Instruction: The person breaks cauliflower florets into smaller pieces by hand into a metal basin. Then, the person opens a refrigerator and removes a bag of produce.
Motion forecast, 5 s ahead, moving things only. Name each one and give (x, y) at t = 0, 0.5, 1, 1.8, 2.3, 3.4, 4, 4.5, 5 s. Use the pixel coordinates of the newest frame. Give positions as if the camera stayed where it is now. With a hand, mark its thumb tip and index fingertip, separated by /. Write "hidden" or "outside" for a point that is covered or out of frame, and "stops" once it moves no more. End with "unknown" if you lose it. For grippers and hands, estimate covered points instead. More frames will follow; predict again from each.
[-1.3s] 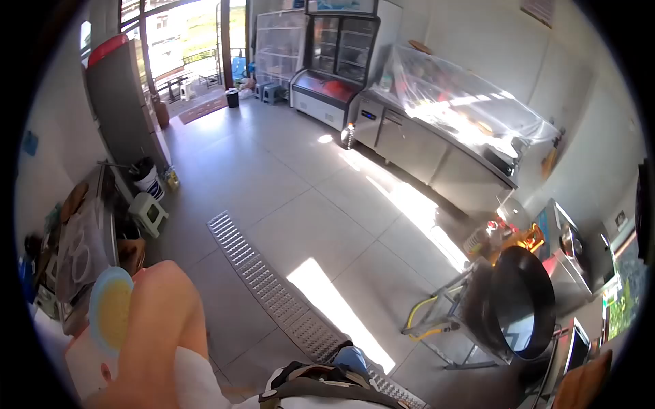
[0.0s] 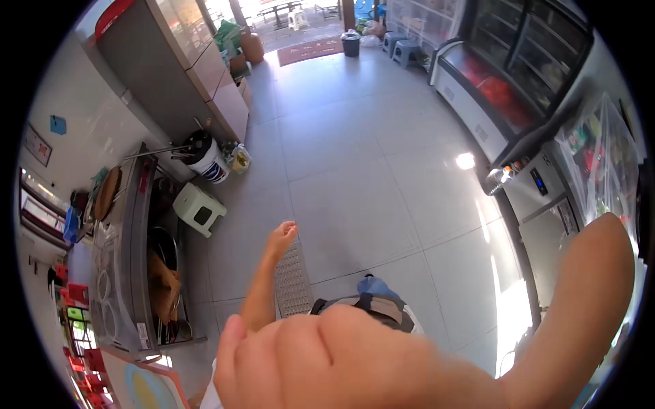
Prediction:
beige upper refrigerator door: (187, 29) (187, 29) (187, 29) (181, 31) (181, 30) (218, 5) (191, 8) stops
left hand: (294, 233)/(291, 229) (237, 276)/(241, 277) unknown
right hand: (274, 377)/(265, 358) (316, 97)/(318, 98) unknown

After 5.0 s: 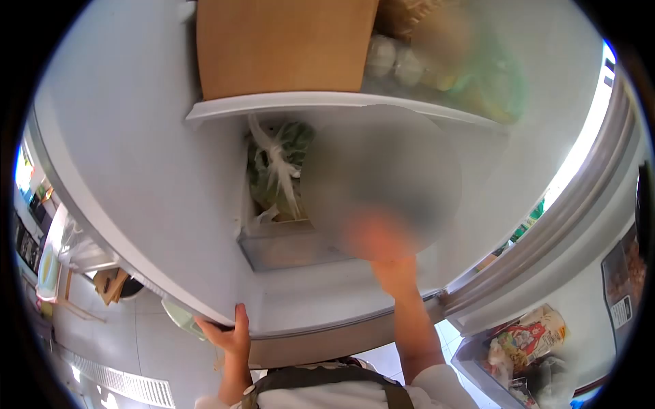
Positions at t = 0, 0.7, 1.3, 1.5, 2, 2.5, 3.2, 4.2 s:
light green plastic bag of produce: (488, 80) (488, 80) (488, 80) (488, 80) (489, 77) (475, 79) (468, 73) (477, 90)
small clear bag of pale food: hidden (317, 196) (337, 185) (333, 196) stops
right hand: (356, 239)/(358, 225) (325, 207)/(315, 180) (348, 188)/(349, 170) (401, 185)/(399, 172) (491, 111)/(513, 110) (477, 102)/(493, 103) (460, 97)/(476, 91) (441, 67)/(452, 79)

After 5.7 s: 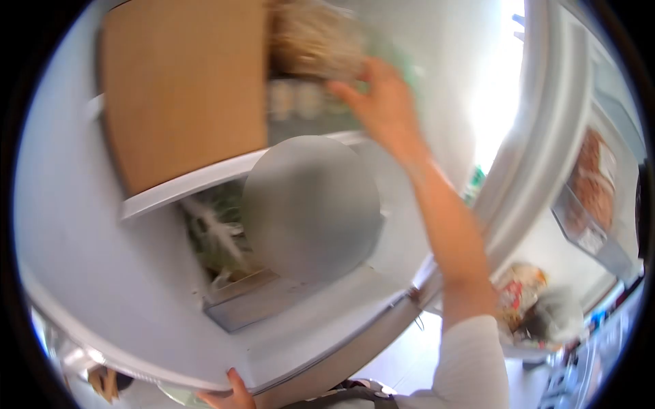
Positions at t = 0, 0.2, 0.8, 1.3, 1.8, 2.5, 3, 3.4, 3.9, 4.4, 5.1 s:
clear bag of tan stringy food: (317, 41) (321, 43) (324, 81) (324, 81) (324, 81) hidden hidden hidden hidden hidden hidden
clear plastic bag with purple print: (336, 205) (336, 205) (336, 205) (336, 205) (304, 223) (331, 203) (296, 223) stops
small clear bag of pale food: (274, 242) (274, 242) (274, 242) (274, 242) (274, 242) (274, 242) (274, 242) (282, 239) (279, 219) (281, 251) (281, 251)
knotted clear bag of green vegetables: (217, 233) (217, 233) (217, 233) (217, 233) (217, 233) (217, 233) (217, 233) (217, 233) (217, 233) (217, 233) (213, 213)
left hand: (225, 371)/(193, 372) (222, 369)/(198, 370) (223, 369)/(200, 372) (231, 380)/(198, 381) (233, 386)/(206, 383) (231, 384)/(218, 379) (226, 389)/(214, 382) (228, 391)/(214, 384) (226, 389)/(212, 381) (229, 384)/(220, 377) (230, 382)/(222, 381)
right hand: (340, 88)/(361, 76) (348, 85)/(363, 77) (340, 155)/(345, 145) (290, 213)/(290, 202) (295, 198)/(289, 190) (325, 148)/(328, 146) (266, 237)/(253, 217) (285, 212)/(282, 207) (287, 186)/(286, 187) (246, 221)/(250, 211) (231, 212)/(233, 201)

